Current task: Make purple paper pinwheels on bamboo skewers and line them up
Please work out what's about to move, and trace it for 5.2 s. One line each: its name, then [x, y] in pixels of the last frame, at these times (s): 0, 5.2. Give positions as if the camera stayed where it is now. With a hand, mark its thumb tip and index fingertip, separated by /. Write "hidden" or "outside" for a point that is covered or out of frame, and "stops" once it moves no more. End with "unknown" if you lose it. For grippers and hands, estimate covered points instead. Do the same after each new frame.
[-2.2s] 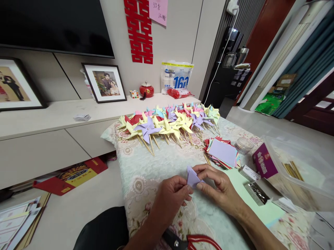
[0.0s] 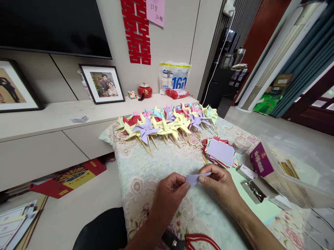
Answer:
purple paper square: [194, 178] [190, 207]
left hand: [190, 184]/[188, 185] [182, 200]/[185, 199]

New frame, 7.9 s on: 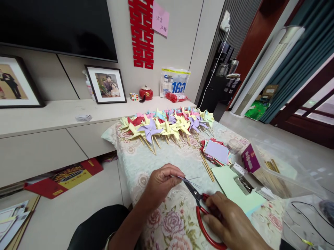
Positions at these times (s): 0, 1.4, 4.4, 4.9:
purple paper square: [184, 179] [189, 194] [187, 188] [190, 190]
left hand: [183, 179]/[185, 178] [186, 186]/[187, 188] [185, 184]/[187, 184] [188, 186]/[189, 186]

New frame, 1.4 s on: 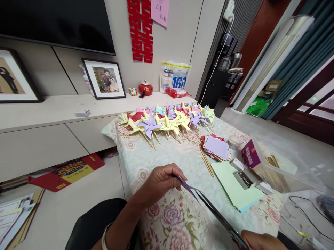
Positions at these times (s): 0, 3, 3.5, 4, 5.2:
purple paper square: [188, 188] [186, 182] [189, 184] [181, 168] [179, 172]
left hand: [185, 180]/[186, 182] [184, 179]/[186, 179] [186, 180]/[188, 181] [177, 167]/[177, 167] [179, 168]/[177, 165]

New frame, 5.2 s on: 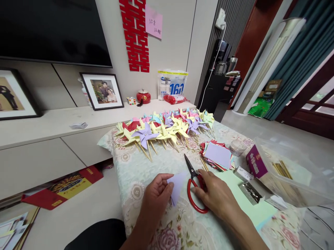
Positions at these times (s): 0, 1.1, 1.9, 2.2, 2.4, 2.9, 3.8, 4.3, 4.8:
purple paper square: [176, 187] [203, 187] [214, 193] [240, 182] [275, 175] [304, 182] [203, 201] [201, 205] [201, 205]
red-handled scissors: [195, 178] [170, 191] [172, 188] [177, 198] [200, 202] [238, 202] [241, 205] stops
left hand: [176, 182]/[175, 179] [201, 183]/[196, 181] [185, 212]/[182, 190] [193, 227]/[190, 200] [226, 239]/[216, 206] [285, 236]/[254, 207] [191, 203]/[191, 189] [198, 207]/[200, 194] [196, 209]/[198, 195]
right hand: [196, 185]/[196, 173] [214, 180]/[203, 176] [212, 192]/[208, 174] [240, 180]/[234, 164] [273, 174]/[271, 161] [307, 181]/[297, 165] [199, 201]/[199, 192] [199, 205]/[196, 192] [199, 203]/[195, 192]

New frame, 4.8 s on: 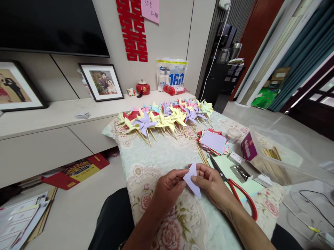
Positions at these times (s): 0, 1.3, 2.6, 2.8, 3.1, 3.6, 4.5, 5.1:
purple paper square: [192, 180] [190, 179] [192, 184] [194, 183] [186, 181] [186, 182] [189, 186] [195, 185]
left hand: [187, 182]/[190, 172] [185, 179]/[187, 172] [184, 178]/[185, 174] [188, 183]/[187, 174] [184, 175]/[184, 179] [183, 174]/[181, 169] [187, 179]/[185, 172] [188, 182]/[182, 165]
right hand: [190, 178]/[188, 170] [193, 170]/[187, 170] [190, 181]/[190, 161] [191, 179]/[190, 162] [189, 183]/[185, 172] [197, 171]/[191, 167] [197, 183]/[190, 168] [191, 181]/[189, 161]

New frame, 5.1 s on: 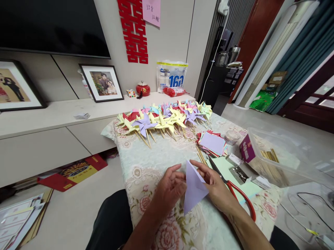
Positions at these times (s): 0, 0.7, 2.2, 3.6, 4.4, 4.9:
purple paper square: [194, 186] [186, 184] [192, 169] [190, 166] [193, 170] [187, 163]
left hand: [187, 183]/[182, 166] [186, 183]/[170, 160] [195, 165]/[192, 160] [193, 164]/[192, 160] [198, 168]/[198, 162] [191, 161]/[189, 158]
right hand: [190, 182]/[188, 163] [190, 178]/[191, 160] [203, 168]/[208, 147] [204, 166]/[204, 153] [202, 167]/[204, 151] [197, 177]/[189, 179]

